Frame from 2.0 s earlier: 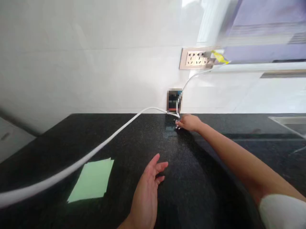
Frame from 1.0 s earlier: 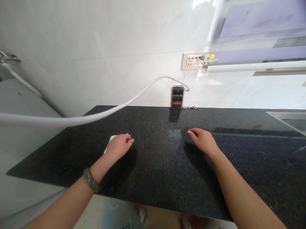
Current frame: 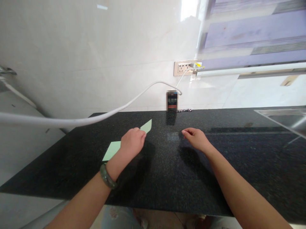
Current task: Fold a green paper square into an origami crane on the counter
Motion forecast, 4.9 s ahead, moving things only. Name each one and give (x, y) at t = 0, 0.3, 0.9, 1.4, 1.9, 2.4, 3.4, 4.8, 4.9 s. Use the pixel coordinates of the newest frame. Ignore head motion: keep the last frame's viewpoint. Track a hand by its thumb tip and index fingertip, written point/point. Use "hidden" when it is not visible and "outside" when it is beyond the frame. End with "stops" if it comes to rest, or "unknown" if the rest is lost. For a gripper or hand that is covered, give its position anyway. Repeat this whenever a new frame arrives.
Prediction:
green paper square: (143, 130) (175, 141) (171, 143) (168, 141) (170, 140) (171, 143) (171, 145) (174, 150) (174, 150)
left hand: (145, 135)/(144, 138) (179, 152)/(177, 152) (166, 141)/(168, 140) (163, 139)/(167, 135) (169, 145)/(168, 137) (168, 144)/(168, 146) (167, 145)/(167, 146) (174, 158)/(176, 149) (174, 159)/(175, 149)
right hand: (183, 131)/(183, 135) (179, 136)/(180, 140) (181, 139)/(178, 134) (178, 150)/(174, 150) (178, 143)/(178, 145) (178, 141)/(179, 141) (179, 141)/(178, 144) (179, 146)/(181, 151) (179, 146)/(180, 151)

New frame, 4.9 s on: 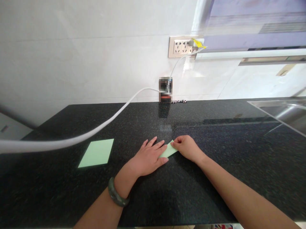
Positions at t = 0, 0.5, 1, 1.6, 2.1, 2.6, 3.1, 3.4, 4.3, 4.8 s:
right hand: (173, 143)/(175, 148) (174, 141)/(176, 143) (174, 162)/(168, 154) (172, 173)/(163, 159) (168, 176)/(156, 163) (182, 168)/(175, 154) (185, 160)/(183, 157) (173, 150)/(174, 143) (171, 158)/(168, 148) (169, 150)/(165, 145)

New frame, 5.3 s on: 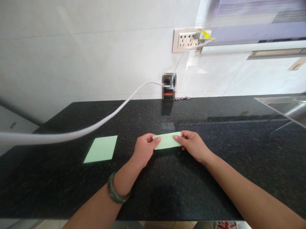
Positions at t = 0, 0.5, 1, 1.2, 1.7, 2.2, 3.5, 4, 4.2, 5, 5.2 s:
green paper square: (167, 141) (167, 141) (167, 141) (167, 141) (168, 142) (170, 144) (168, 144) (168, 146) (169, 146) (166, 133) (169, 135)
left hand: (161, 138)/(160, 140) (160, 138)/(160, 140) (160, 138)/(159, 139) (160, 138)/(159, 140) (162, 139)/(161, 141) (168, 143)/(167, 142) (166, 140)/(166, 143) (163, 138)/(163, 141) (156, 133)/(162, 142) (160, 135)/(162, 134) (163, 138)/(164, 139)
right hand: (175, 137)/(176, 141) (175, 136)/(176, 142) (175, 136)/(177, 143) (176, 136)/(178, 143) (175, 139)/(173, 135) (173, 139)/(171, 142) (171, 137)/(170, 141) (170, 139)/(170, 143) (171, 139)/(170, 144) (169, 142)/(167, 137) (166, 142)/(166, 144)

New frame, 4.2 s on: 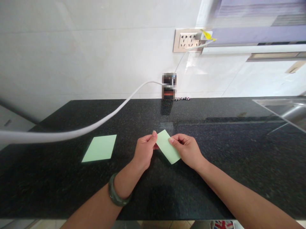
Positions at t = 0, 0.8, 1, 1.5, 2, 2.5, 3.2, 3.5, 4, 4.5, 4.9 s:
green paper square: (168, 146) (166, 133) (169, 135) (163, 134) (163, 134) (169, 145) (168, 142) (167, 145) (165, 144) (168, 142) (168, 143)
left hand: (156, 133)/(161, 142) (160, 135)/(162, 134) (163, 138)/(163, 139) (157, 135)/(157, 137) (159, 136)/(159, 138) (164, 143)/(163, 146) (162, 138)/(162, 143) (162, 139)/(161, 146) (163, 140)/(166, 139) (162, 140)/(168, 140) (166, 141)/(170, 142)
right hand: (170, 139)/(169, 144) (168, 142)/(167, 137) (166, 142)/(166, 144) (177, 133)/(177, 138) (179, 132)/(178, 136) (176, 139)/(177, 143) (175, 137)/(170, 140) (176, 147)/(168, 140) (170, 152)/(166, 149) (172, 144)/(173, 148) (172, 144)/(173, 149)

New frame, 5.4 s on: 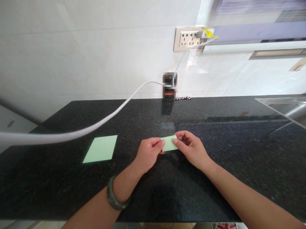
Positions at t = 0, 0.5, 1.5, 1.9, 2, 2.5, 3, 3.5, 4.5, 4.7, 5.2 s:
green paper square: (169, 143) (169, 144) (170, 144) (173, 151) (174, 151) (175, 148) (176, 154) (167, 138) stops
left hand: (166, 141)/(170, 143) (166, 141)/(169, 145) (166, 142)/(168, 149) (171, 147)/(171, 157) (170, 147)/(171, 156) (170, 148)/(167, 158) (173, 155)/(169, 158) (167, 143)/(166, 144) (167, 143)/(166, 145) stops
right hand: (174, 141)/(175, 138) (175, 140)/(174, 142) (175, 140)/(173, 141) (172, 144)/(172, 148) (173, 143)/(173, 147) (174, 140)/(174, 144) (173, 147)/(172, 148) (168, 149)/(170, 152) (169, 144)/(170, 149) (172, 141)/(172, 150) (179, 134)/(176, 145)

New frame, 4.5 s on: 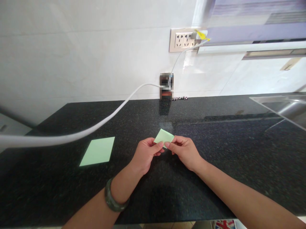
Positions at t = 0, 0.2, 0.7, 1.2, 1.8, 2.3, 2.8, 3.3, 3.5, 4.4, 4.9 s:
green paper square: (164, 138) (164, 138) (165, 139) (171, 149) (171, 138) (169, 141) (162, 138) (157, 138) (160, 140) (160, 137) (161, 137)
left hand: (164, 143)/(163, 145) (164, 143)/(163, 145) (165, 144)/(164, 147) (170, 152)/(165, 156) (165, 144)/(168, 148) (168, 151)/(170, 151) (161, 141)/(163, 145) (160, 139)/(162, 145) (161, 139)/(164, 145) (163, 142)/(169, 145) (162, 141)/(166, 149)
right hand: (166, 144)/(167, 148) (169, 141)/(169, 150) (175, 134)/(173, 145) (172, 139)/(169, 147) (175, 136)/(172, 138) (175, 138)/(170, 140) (171, 142)/(171, 132) (177, 149)/(166, 139) (174, 149)/(165, 147) (171, 141)/(170, 143) (172, 141)/(171, 143)

